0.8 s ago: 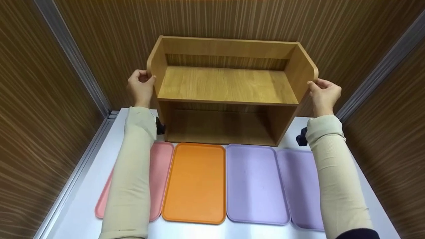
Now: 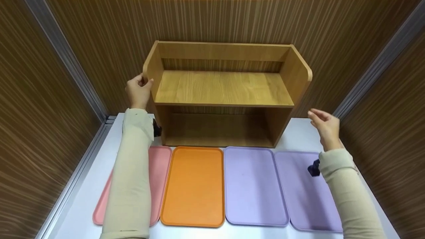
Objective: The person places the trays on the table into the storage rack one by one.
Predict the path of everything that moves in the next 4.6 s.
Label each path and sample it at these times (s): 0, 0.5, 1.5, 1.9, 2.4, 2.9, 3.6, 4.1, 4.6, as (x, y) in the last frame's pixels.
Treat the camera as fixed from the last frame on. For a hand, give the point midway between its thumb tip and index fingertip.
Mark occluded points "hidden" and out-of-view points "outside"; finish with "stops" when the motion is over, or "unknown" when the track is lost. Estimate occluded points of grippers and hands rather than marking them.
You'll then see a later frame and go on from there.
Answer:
right hand: (311, 110) (314, 135) (336, 173) (338, 180) (339, 185) (339, 191) (345, 188) (344, 185) (347, 182)

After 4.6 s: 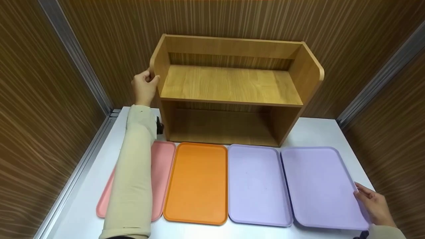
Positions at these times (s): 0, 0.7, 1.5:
lavender plastic tray: (321, 187) (302, 178) hidden
right hand: (354, 185) (334, 173) unknown

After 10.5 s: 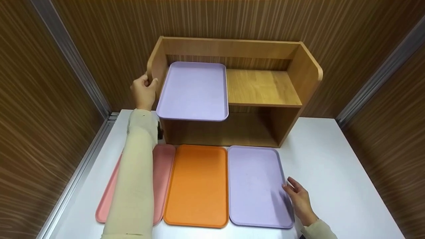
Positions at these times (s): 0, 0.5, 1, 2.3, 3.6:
lavender plastic tray: (258, 185) (258, 185) (258, 185) (263, 178) hidden
right hand: (289, 180) (288, 185) (290, 186) (294, 171) unknown

